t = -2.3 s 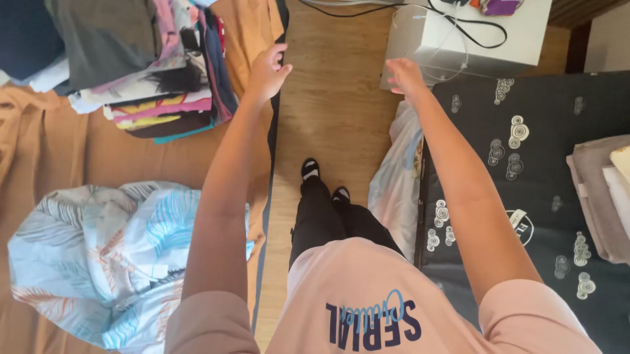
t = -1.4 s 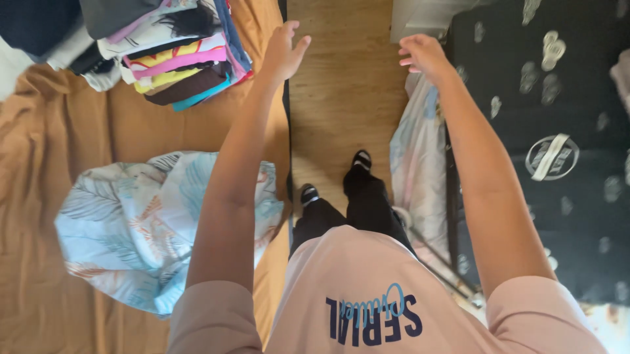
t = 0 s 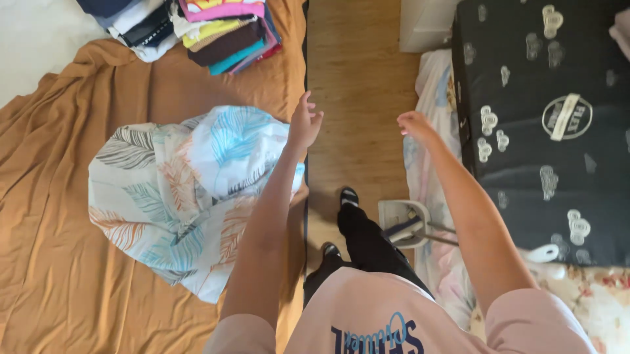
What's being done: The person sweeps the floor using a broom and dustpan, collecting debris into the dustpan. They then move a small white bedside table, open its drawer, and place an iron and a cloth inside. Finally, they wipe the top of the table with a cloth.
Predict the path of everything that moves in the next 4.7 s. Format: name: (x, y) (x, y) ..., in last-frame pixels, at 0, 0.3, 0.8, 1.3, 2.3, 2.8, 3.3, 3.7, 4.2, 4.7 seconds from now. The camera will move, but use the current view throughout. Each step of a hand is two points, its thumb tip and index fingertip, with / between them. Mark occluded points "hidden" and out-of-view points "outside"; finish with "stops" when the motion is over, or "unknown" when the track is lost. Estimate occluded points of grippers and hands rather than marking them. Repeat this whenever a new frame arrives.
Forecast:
long-handled broom with blue and white head: (445, 230) (445, 230) (445, 230) (424, 223) (395, 129) (384, 92) (386, 64) (401, 55) (403, 22) (403, 6)
long-handled gray dustpan: (404, 223) (404, 223) (404, 223) (404, 223) (410, 191) (397, 123) (375, 63) (411, 7) outside outside
left hand: (321, 114)/(309, 93) (348, 168)/(341, 143) (393, 199)/(389, 178) (460, 248)/(455, 235) (445, 200)/(436, 178) (432, 141)/(431, 124) (414, 53)/(412, 45) outside outside outside
right hand: (400, 120)/(400, 118) (415, 169)/(416, 163) (456, 216)/(458, 208) (478, 254)/(479, 244) (445, 178)/(448, 181) (420, 133)/(424, 138) (427, 67)/(430, 76) (443, 36)/(448, 44) outside/(434, 4) outside

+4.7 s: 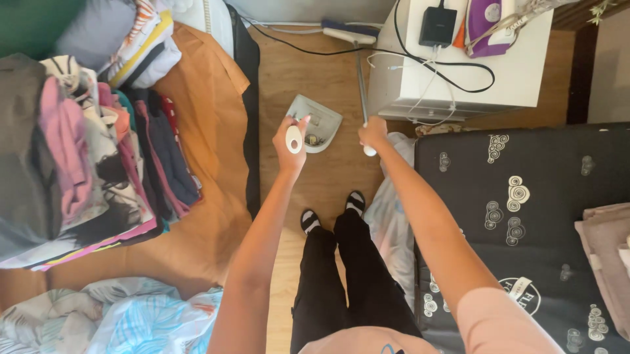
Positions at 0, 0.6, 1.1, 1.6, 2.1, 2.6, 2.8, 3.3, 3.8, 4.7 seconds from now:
long-handled broom with blue and white head: (361, 87) (362, 123) (352, 110) (363, 109) (358, 138) (356, 126) (361, 114) (369, 107) (364, 103) (357, 118)
long-handled gray dustpan: (313, 124) (313, 113) (309, 111) (311, 109) (313, 111) (321, 121) stops
left hand: (309, 119)/(301, 128) (320, 108)/(307, 121) (321, 117)/(307, 129) (325, 117)/(310, 127) (328, 123)/(313, 129) (337, 123)/(321, 128) (331, 126)/(317, 132) (327, 125)/(316, 135) (329, 139)/(319, 134) (330, 136)/(321, 131)
right hand: (361, 131)/(366, 131) (381, 163)/(386, 154) (355, 150)/(360, 153) (372, 154)/(379, 147) (365, 179)/(371, 175) (355, 159)/(362, 157) (371, 157)/(378, 150) (371, 146)/(378, 142) (375, 140)/(382, 136) (362, 148)/(366, 152)

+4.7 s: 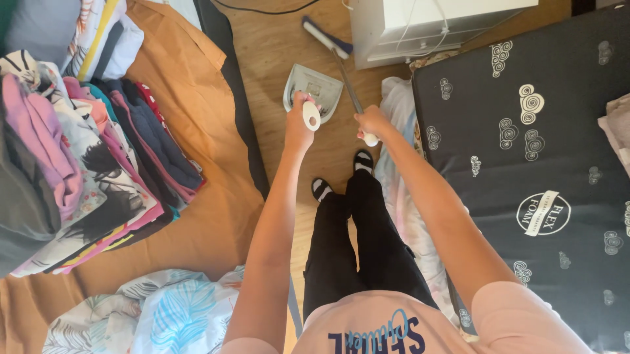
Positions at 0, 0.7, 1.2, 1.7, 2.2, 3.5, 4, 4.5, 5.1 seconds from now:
long-handled broom with blue and white head: (348, 84) (341, 91) (356, 85) (345, 53) (344, 45) (355, 36) (356, 55) (343, 57) (364, 56)
long-handled gray dustpan: (314, 92) (315, 87) (306, 87) (307, 81) (303, 79) (299, 64) (292, 65) (291, 66) (294, 96)
left hand: (322, 104)/(312, 102) (322, 103)/(313, 101) (318, 99)/(309, 97) (314, 102)/(305, 98) (311, 109)/(305, 97) (306, 71)/(297, 74) (303, 75)/(295, 78) (302, 84)/(294, 86) (300, 98)/(291, 99)
right hand: (357, 114)/(362, 118) (364, 126)/(367, 122) (373, 123)/(377, 114) (357, 90)/(363, 91) (356, 87)/(359, 85) (370, 84)/(375, 73) (392, 93)/(393, 87) (356, 95)/(362, 95) (374, 103)/(382, 106)

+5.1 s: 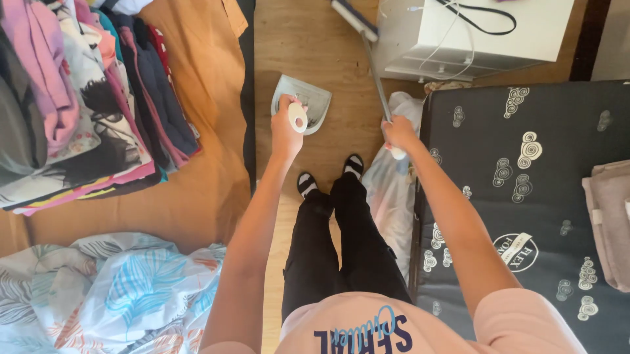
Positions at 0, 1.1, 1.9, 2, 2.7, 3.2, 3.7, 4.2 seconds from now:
long-handled broom with blue and white head: (377, 79) (340, 112) (351, 151) (346, 170) (395, 202) (377, 247) (394, 288) (378, 210)
long-handled gray dustpan: (302, 102) (302, 119) (316, 169) (315, 175) (317, 245) (341, 284) (340, 301) (328, 269)
left hand: (308, 106)/(299, 105) (303, 127)/(299, 119) (302, 160)/(297, 149) (308, 163)/(303, 152) (311, 248)/(312, 243) (335, 277)/(335, 272) (327, 291)/(323, 296) (320, 266)/(314, 268)
right hand: (377, 126)/(383, 130) (354, 144)/(360, 141) (374, 177)/(379, 184) (375, 198)/(381, 204) (414, 233)/(414, 235) (395, 271)/(396, 275) (439, 310)/(431, 300) (396, 232)/(398, 235)

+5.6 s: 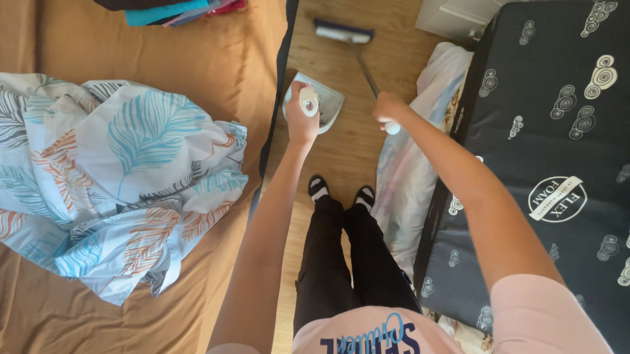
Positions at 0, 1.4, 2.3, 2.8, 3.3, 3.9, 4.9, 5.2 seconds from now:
long-handled broom with blue and white head: (367, 75) outside outside outside outside (401, 25) (375, 102) (373, 150)
long-handled gray dustpan: (319, 102) outside outside outside outside outside (339, 106) (333, 134)
left hand: (315, 95)/(309, 91) outside outside outside outside outside (337, 102)/(330, 100) (330, 124)/(323, 122)
right hand: (377, 115)/(383, 117) (366, 2)/(374, 2) (396, 29)/(395, 11) (449, 13)/(443, 8) (388, 32)/(394, 30) (443, 43)/(438, 45) (390, 150)/(393, 140) (404, 184)/(399, 179)

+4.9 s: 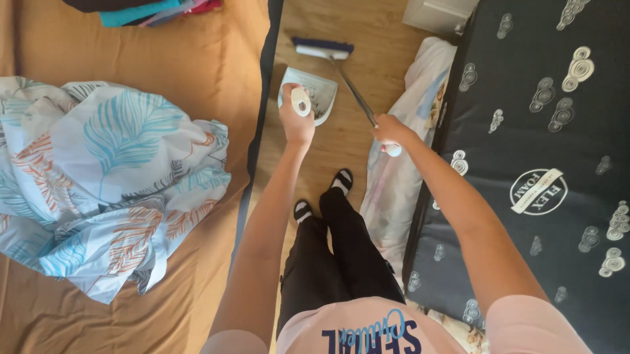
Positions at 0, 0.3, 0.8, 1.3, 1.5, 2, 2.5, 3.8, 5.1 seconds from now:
long-handled broom with blue and white head: (353, 91) (349, 140) (349, 135) (322, 164) (324, 197) (364, 204) (343, 179) (371, 203) (418, 153)
long-handled gray dustpan: (310, 94) (306, 123) (289, 166) (283, 184) (279, 199) (286, 241) (277, 249) (293, 267) (333, 175)
left hand: (308, 90)/(301, 88) (302, 112)/(295, 111) (277, 161)/(272, 163) (287, 187)/(281, 186) (291, 197)/(284, 196) (275, 236)/(271, 238) (265, 251)/(261, 253) (283, 266)/(278, 267) (320, 189)/(318, 188)
right hand: (369, 140)/(374, 130) (381, 172)/(377, 169) (371, 175)/(375, 159) (347, 206)/(348, 193) (349, 232)/(353, 223) (402, 240)/(402, 223) (347, 216)/(351, 205) (380, 229)/(382, 222) (428, 187)/(427, 178)

